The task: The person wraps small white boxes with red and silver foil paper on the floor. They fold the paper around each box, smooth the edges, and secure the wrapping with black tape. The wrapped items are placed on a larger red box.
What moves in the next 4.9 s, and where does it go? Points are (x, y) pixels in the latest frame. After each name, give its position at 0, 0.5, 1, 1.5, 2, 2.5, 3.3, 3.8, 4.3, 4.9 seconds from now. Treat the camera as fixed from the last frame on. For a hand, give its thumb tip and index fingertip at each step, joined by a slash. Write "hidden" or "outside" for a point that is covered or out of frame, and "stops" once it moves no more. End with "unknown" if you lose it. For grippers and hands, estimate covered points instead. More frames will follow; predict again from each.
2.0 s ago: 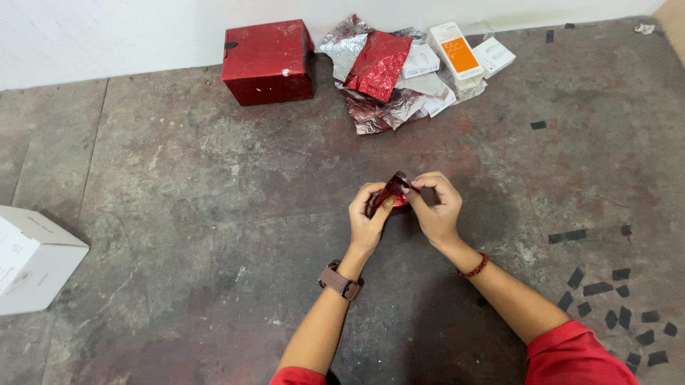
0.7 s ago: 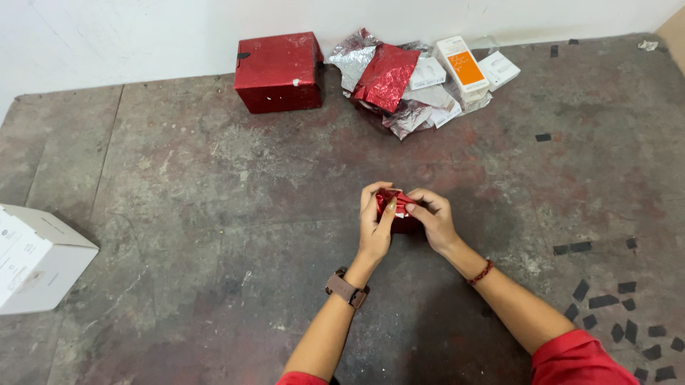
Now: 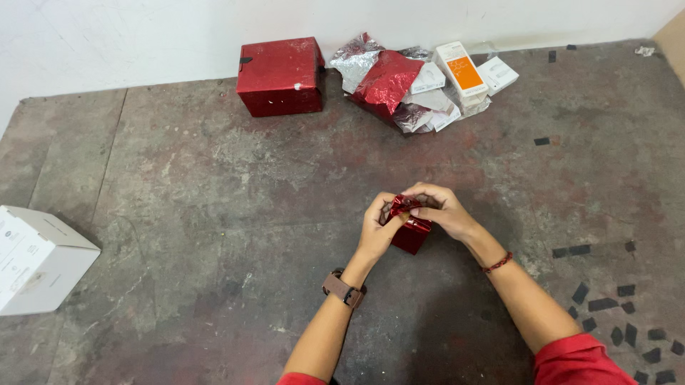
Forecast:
small box wrapped in red foil: (410, 228) (410, 227) (401, 220) (400, 220) (399, 218) (397, 217) (398, 213) (396, 209) stops
left hand: (405, 212)/(403, 204) (403, 212)/(400, 207) (394, 203)/(392, 203) (393, 207)/(392, 203) (396, 209)/(395, 204) (388, 206)/(387, 202) (384, 204)/(392, 201) (394, 200)/(384, 189) (394, 199)/(391, 193) (391, 199)/(387, 194)
right hand: (411, 210)/(402, 196) (420, 209)/(415, 210) (411, 204)/(415, 176) (410, 211)/(406, 187) (407, 205)/(411, 203) (403, 216)/(397, 195) (406, 208)/(401, 198) (406, 207)/(401, 198) (412, 210)/(400, 197) (595, 291)/(605, 280)

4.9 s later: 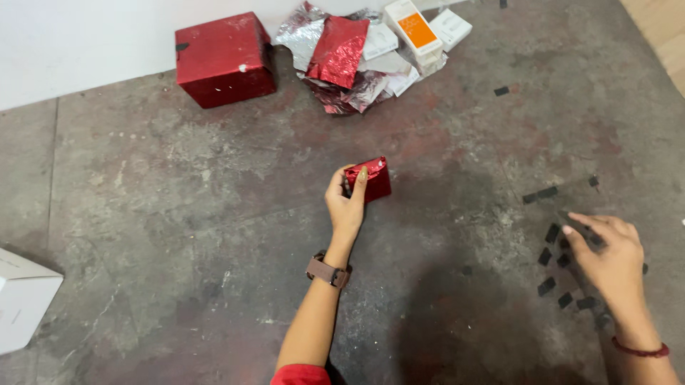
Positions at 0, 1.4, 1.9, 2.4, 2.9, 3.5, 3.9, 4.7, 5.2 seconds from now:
piece of black tape: (552, 233) (425, 204) (375, 167) (371, 168) (372, 171) (372, 174) (374, 176) (369, 171) hidden
right hand: (566, 228)/(573, 216) (436, 207)/(428, 195) (381, 175)/(386, 180) (375, 173)/(381, 180) (371, 180)/(374, 183) (386, 171)/(388, 160) (374, 167)/(385, 139) (371, 184)/(372, 160) (372, 187)/(369, 165)

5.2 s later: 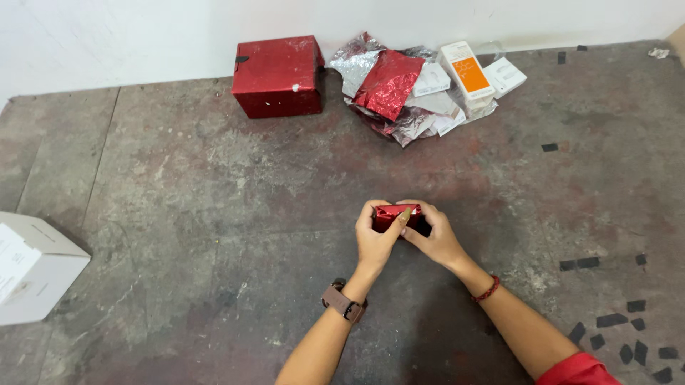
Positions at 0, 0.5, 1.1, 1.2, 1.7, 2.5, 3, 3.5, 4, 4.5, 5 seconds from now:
small box wrapped in red foil: (398, 219) (393, 222) (397, 207) (397, 207) (398, 202) (407, 222) (405, 230) (404, 234) (407, 230) (401, 232) (397, 232)
left hand: (404, 214)/(394, 208) (397, 213)/(392, 210) (375, 226)/(368, 202) (373, 219)/(365, 198) (389, 209)/(367, 189) (400, 216)/(395, 208) (397, 217)/(401, 209) (395, 218)/(399, 213) (397, 216)/(401, 210) (396, 215)/(397, 210) (388, 212)/(389, 205)
right hand: (401, 228)/(402, 205) (401, 231)/(401, 211) (438, 213)/(429, 197) (430, 207)/(428, 194) (412, 218)/(430, 184) (415, 218)/(417, 194) (412, 221)/(409, 211) (411, 222)/(414, 211) (427, 203)/(427, 196) (414, 218)/(409, 211) (402, 231)/(398, 214)

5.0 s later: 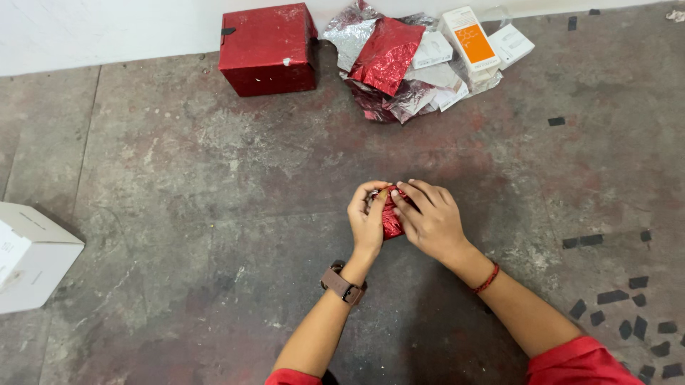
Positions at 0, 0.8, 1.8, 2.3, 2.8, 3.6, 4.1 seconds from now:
small box wrapped in red foil: (393, 213) (390, 213) (394, 191) (390, 194) (390, 194) (256, 46) (221, 24)
piece of black tape: hidden hidden hidden (377, 190) (377, 190) (239, 42) (208, 17)
left hand: (384, 192)/(385, 185) (389, 191)/(380, 177) (404, 201)/(395, 184) (365, 189)/(351, 178) (378, 224)/(359, 202) (270, 84)/(231, 76) (216, 53)/(216, 51)
right hand: (398, 211)/(394, 194) (397, 213)/(399, 206) (418, 193)/(425, 180) (431, 180)/(428, 180) (422, 214)/(422, 200) (286, 89)/(296, 59) (257, 67)/(262, 30)

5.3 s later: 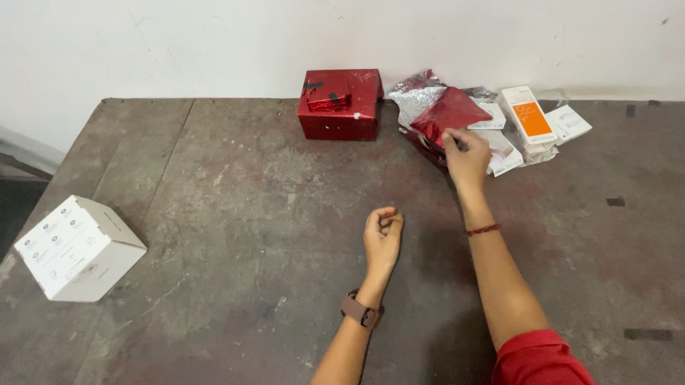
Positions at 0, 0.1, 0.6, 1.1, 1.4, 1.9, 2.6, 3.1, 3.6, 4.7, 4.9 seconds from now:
red and silver foil sheet: (447, 115) (462, 126) (427, 185) (425, 213) (431, 237) (484, 262) (478, 257) (480, 256) stops
small flat white box: hidden hidden (439, 142) (435, 179) (433, 199) (458, 233) (436, 253) stops
left hand: (399, 217)/(394, 212) (394, 218)/(391, 213) (408, 230)/(394, 202) (397, 256)/(410, 234) (391, 278)/(402, 262) (410, 254)/(404, 238) (399, 232)/(388, 235) (401, 228)/(391, 233) stops
right hand: (444, 134)/(446, 130) (437, 149)/(442, 147) (393, 280)/(392, 270) (435, 219)/(435, 199) (435, 220)/(438, 179) (452, 256)/(473, 207) (426, 286)/(428, 231) (427, 276)/(431, 225) (438, 276)/(442, 221) (437, 274)/(435, 245) (436, 274)/(434, 245)

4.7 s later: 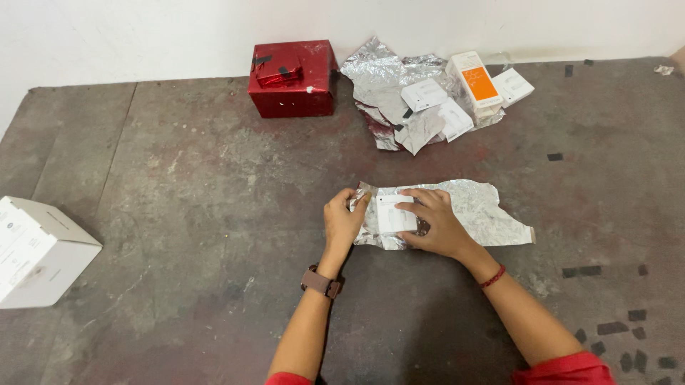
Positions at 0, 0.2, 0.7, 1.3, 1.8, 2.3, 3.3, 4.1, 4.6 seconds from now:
left hand: (367, 194)/(361, 198) (366, 194)/(359, 200) (355, 188)/(358, 179) (371, 219)/(372, 205) (379, 221)/(377, 200) (382, 218)/(373, 192) (394, 229)/(388, 198) (394, 238)/(389, 195) (385, 207)/(375, 174)
right hand: (402, 237)/(399, 209) (401, 237)/(398, 209) (401, 236)/(398, 209) (401, 238)/(398, 211) (403, 238)/(399, 211) (404, 236)/(402, 195) (404, 234)/(402, 193) (406, 239)/(394, 207) (408, 236)/(395, 215)

